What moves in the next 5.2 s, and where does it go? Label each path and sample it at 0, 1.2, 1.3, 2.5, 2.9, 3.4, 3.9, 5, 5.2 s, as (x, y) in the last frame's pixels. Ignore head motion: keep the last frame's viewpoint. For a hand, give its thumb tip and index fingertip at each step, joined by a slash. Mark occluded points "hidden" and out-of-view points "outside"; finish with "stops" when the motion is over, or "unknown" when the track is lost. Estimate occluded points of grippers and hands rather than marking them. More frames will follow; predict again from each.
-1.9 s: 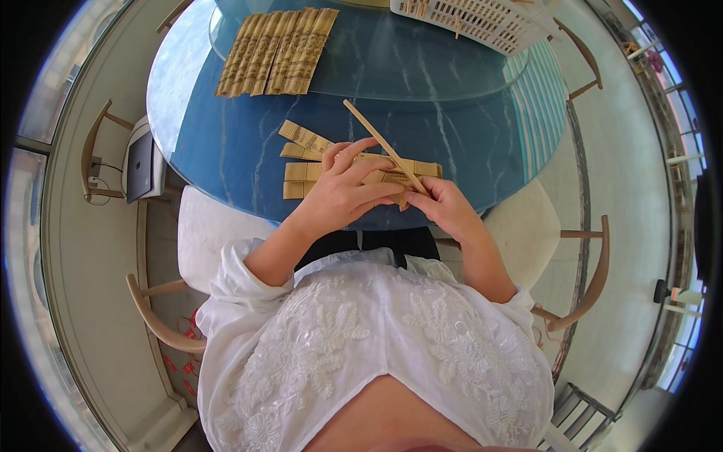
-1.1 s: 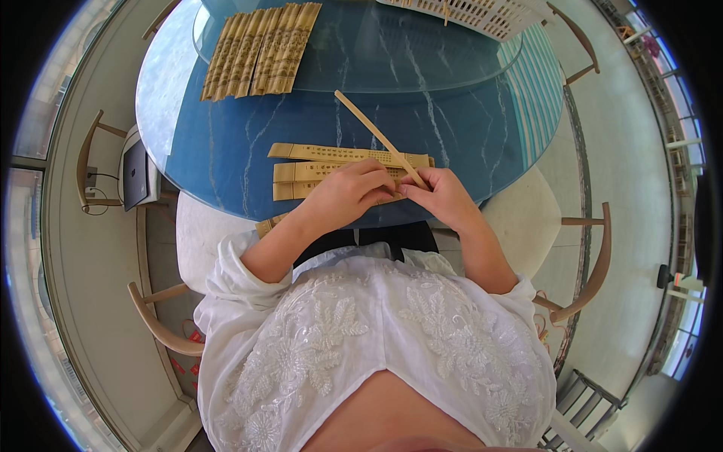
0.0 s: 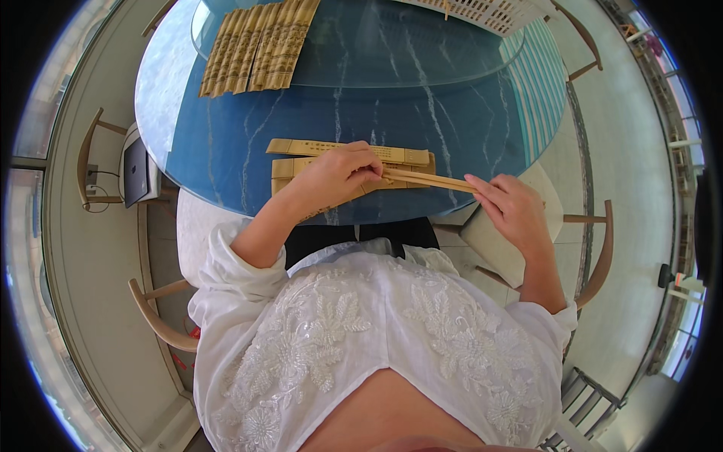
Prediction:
pair of wooden chopsticks: (463, 185) (452, 186) (453, 186) (447, 173) (443, 168) (434, 171) (419, 185) (396, 185) (400, 187)
printed brown paper chopstick sleeve: (322, 199) (312, 204) (312, 202) (304, 173) (306, 170) (308, 164) (313, 185) (316, 202) (327, 200)
left hand: (376, 177)/(375, 174) (377, 184)/(382, 181) (376, 183)/(381, 181) (371, 169)/(370, 163) (374, 167)/(373, 163) (363, 178)/(363, 152) (335, 188)/(332, 168) (340, 202)/(337, 200) (354, 199)/(352, 198)
right hand: (480, 196)/(469, 177) (472, 191)/(457, 177) (472, 192)/(458, 178) (462, 180)/(451, 167) (458, 174)/(447, 161) (447, 180)/(437, 162) (419, 192)/(414, 168) (472, 172)/(465, 163) (434, 182)/(428, 173)

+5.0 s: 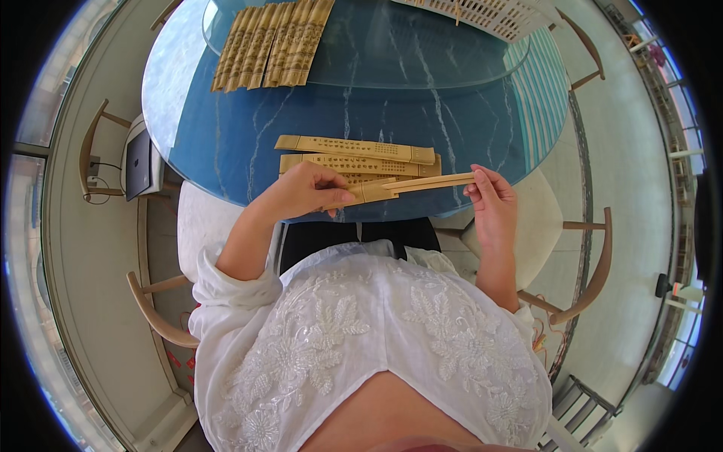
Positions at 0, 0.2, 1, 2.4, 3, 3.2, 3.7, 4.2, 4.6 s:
pair of wooden chopsticks: (404, 185) (408, 186) (478, 172) hidden hidden hidden hidden hidden hidden
printed brown paper chopstick sleeve: (325, 199) (336, 197) (384, 184) (394, 168) (391, 171) (394, 171) (415, 170) (412, 174) (304, 57)
left hand: (349, 199)/(346, 198) (364, 197)/(361, 197) (308, 193)/(313, 184) (330, 187)/(336, 184) (327, 189)/(334, 184) (327, 187)/(336, 185) (338, 193)/(343, 179) (340, 197)/(347, 196) (273, 112)/(283, 110)
right hand: (478, 174)/(472, 166) (442, 182)/(436, 174) (496, 167)/(489, 161) (471, 162)/(476, 145) (462, 163)/(469, 145) (467, 160)/(472, 145) (503, 154)/(504, 146) (491, 154)/(494, 145) (508, 153)/(509, 141)

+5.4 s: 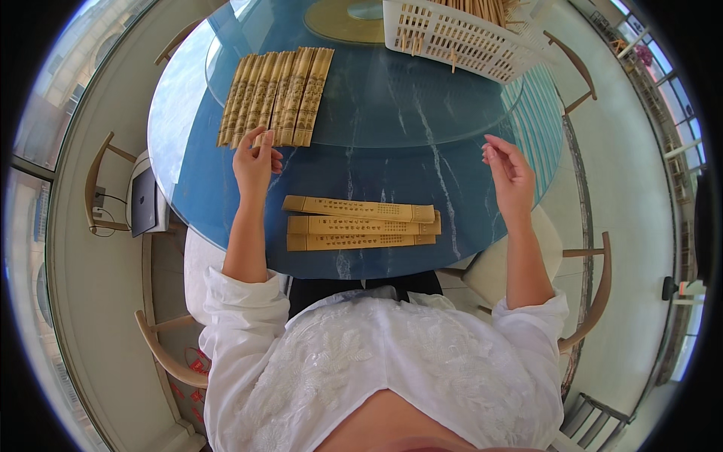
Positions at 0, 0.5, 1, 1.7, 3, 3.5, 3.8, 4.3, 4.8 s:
pair of wooden chopsticks: hidden hidden hidden outside (392, 253) (400, 249) (431, 245) (476, 233) (474, 230)
left hand: (271, 133)/(266, 130) (264, 146)/(267, 142) (270, 153)/(273, 148) (263, 147)/(263, 141) (379, 230)/(385, 214) (389, 231)/(392, 223) (397, 236)/(399, 230) (386, 219)/(390, 208) (378, 214)/(380, 209)
right hand: (491, 150)/(486, 137) (457, 1)/(465, 4) (452, 30)/(456, 32) outside (381, 246)/(373, 248) (392, 252)/(385, 242) (430, 251)/(432, 233) (474, 239)/(478, 222) (473, 234)/(477, 217)

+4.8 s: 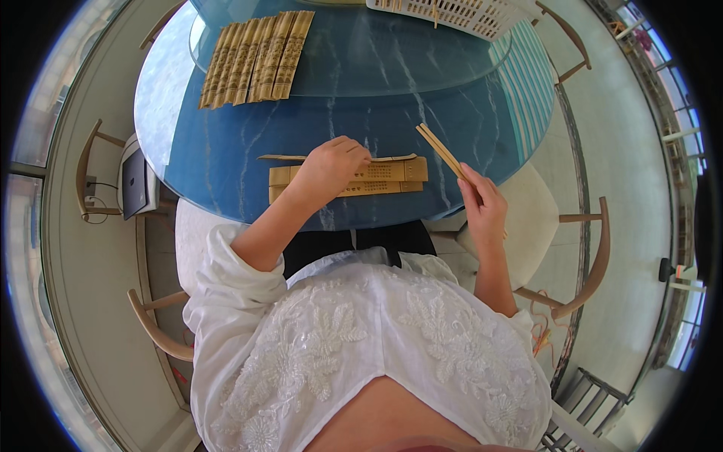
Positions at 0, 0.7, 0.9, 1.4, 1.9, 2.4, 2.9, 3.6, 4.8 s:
pair of wooden chopsticks: (463, 176) (461, 175) (459, 174) (417, 176) (452, 135) (384, 189) (388, 184) (390, 172) (440, 173)
printed brown paper chopstick sleeve: (338, 158) (336, 145) (334, 154) (342, 179) (288, 133) (304, 184) (308, 188) (311, 194) (297, 186)
left hand: (362, 163)/(364, 158) (349, 136)/(352, 132) (344, 139)/(347, 135) (367, 175)/(369, 167) (278, 178)/(287, 173) (324, 193)/(329, 191) (355, 221)/(347, 231) (371, 200)/(375, 189) (359, 172)/(359, 167)
right hand: (462, 181)/(465, 162) (460, 181)/(463, 163) (459, 181)/(461, 162) (415, 183)/(416, 163) (452, 143)/(456, 123) (379, 200)/(379, 179) (383, 194)/(382, 172) (387, 186)/(381, 163) (443, 182)/(434, 165)

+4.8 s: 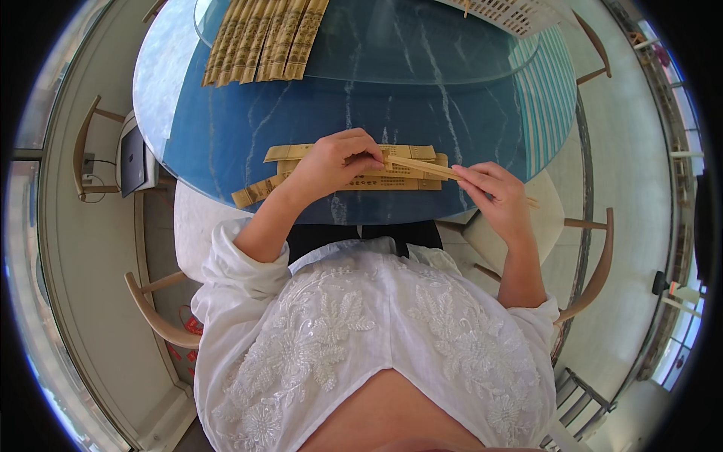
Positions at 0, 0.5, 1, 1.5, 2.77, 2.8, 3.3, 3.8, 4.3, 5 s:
pair of wooden chopsticks: (461, 175) (464, 176) (463, 177) (463, 178) (464, 183) (464, 183) (439, 180) (432, 184) (436, 172) (416, 179)
printed brown paper chopstick sleeve: (308, 176) (309, 177) (310, 179) (310, 192) (314, 199) (314, 199) (322, 195) (328, 193) (331, 203) (348, 201)
left hand: (376, 165)/(376, 160) (379, 170)/(379, 164) (376, 178)/(379, 173) (378, 179)/(386, 170) (381, 195)/(395, 173) (381, 195)/(396, 173) (395, 188)/(404, 165) (374, 193)/(376, 194) (361, 195)/(364, 197) (374, 191)/(378, 194)
right hand: (463, 185)/(457, 167) (462, 182)/(453, 167) (465, 185)/(452, 169) (463, 186)/(448, 172) (462, 192)/(447, 180) (462, 192)/(447, 181) (430, 191)/(419, 177) (415, 196)/(409, 171) (512, 159)/(510, 146) (426, 197)/(429, 170)

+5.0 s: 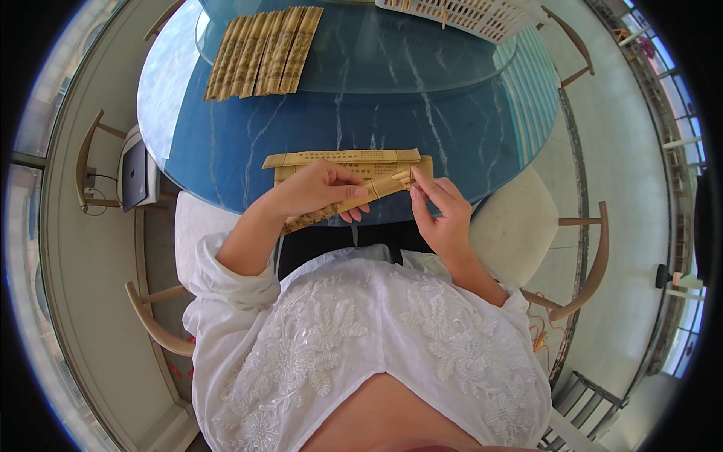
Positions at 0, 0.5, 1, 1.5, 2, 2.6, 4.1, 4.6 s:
printed brown paper chopstick sleeve: (340, 201) (339, 202) (340, 200) (391, 164) (281, 49) (288, 49) (290, 40) (290, 40)
left hand: (364, 191)/(368, 195) (369, 193)/(374, 195) (374, 189)/(378, 192) (330, 188)/(334, 180) (271, 90)/(278, 91) (278, 72)/(276, 74) (259, 96)/(261, 83) (260, 95)/(261, 84)
right hand: (413, 194)/(413, 168) (413, 195)/(413, 174) (409, 190)/(414, 174) (475, 142)/(475, 137) (456, 137)/(451, 131) unknown

